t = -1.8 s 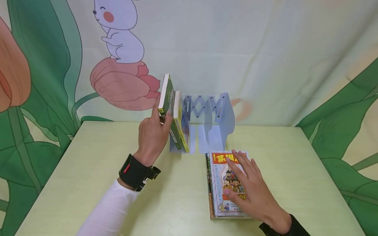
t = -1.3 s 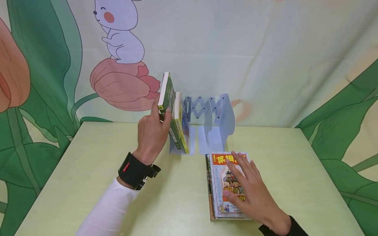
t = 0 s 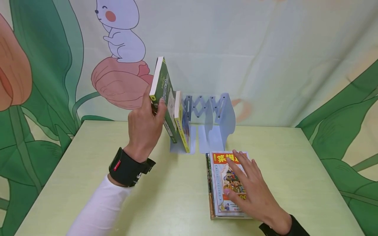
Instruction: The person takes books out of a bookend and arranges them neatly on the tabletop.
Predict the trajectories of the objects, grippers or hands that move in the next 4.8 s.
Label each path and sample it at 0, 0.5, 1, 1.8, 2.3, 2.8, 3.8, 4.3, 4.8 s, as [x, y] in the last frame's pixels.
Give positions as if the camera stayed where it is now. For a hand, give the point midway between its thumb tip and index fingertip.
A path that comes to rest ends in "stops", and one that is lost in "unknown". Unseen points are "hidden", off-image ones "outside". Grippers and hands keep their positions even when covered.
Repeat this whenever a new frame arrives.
green Diary of a Wimpy Kid book: [165, 100] [162, 95] [158, 91] [166, 94] [186, 121] [201, 141] [218, 164] [224, 168] [224, 169]
left hand: [157, 95] [153, 91] [148, 88] [150, 93] [165, 109] [178, 120] [191, 132] [197, 135] [197, 135]

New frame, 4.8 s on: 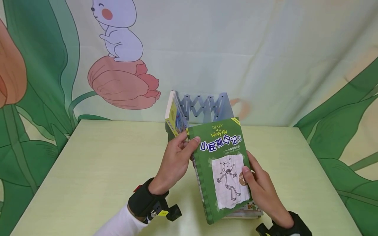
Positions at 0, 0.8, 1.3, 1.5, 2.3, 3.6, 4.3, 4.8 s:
green Diary of a Wimpy Kid book: [222, 169] [227, 165] [232, 162] [233, 164] [240, 163] [239, 174] [237, 178] [236, 181]
left hand: [195, 135] [198, 135] [204, 147] [204, 148] [212, 149] [212, 158] [210, 162] [209, 164]
right hand: [233, 154] [240, 153] [247, 153] [248, 154] [251, 155] [246, 165] [244, 169] [243, 171]

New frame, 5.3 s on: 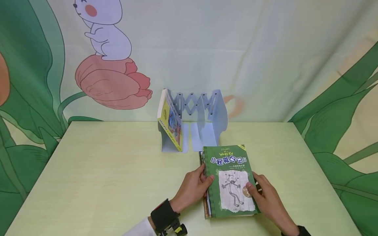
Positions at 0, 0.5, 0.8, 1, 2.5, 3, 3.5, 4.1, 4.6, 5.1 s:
left hand: [203, 163] [202, 164] [201, 163] [200, 162] [202, 158] [193, 151] [185, 146] unknown
right hand: [238, 170] [237, 170] [237, 169] [238, 168] [223, 169] [219, 168] [216, 168] stops

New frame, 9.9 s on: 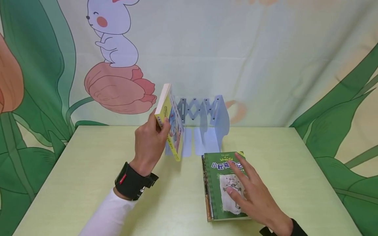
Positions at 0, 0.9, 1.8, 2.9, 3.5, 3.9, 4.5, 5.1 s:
yellow and white illustrated book: [171, 122] [168, 114] [202, 146] [225, 172] [230, 173] [233, 174] [243, 169] [246, 169]
left hand: [163, 116] [158, 114] [181, 128] [200, 140] [205, 141] [208, 140] [215, 145] [217, 156]

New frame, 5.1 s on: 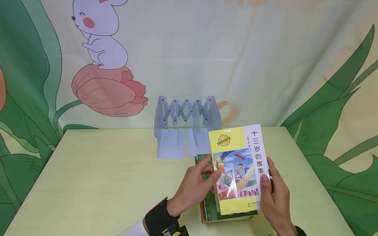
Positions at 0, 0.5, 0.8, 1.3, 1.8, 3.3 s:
yellow and white illustrated book: [238, 170] [237, 172] [235, 174] [231, 177] [228, 182] [225, 185]
left hand: [209, 157] [210, 158] [209, 159] [206, 163] [203, 165] [201, 169]
right hand: [253, 161] [248, 163] [246, 164] [239, 167] [234, 170] [232, 172]

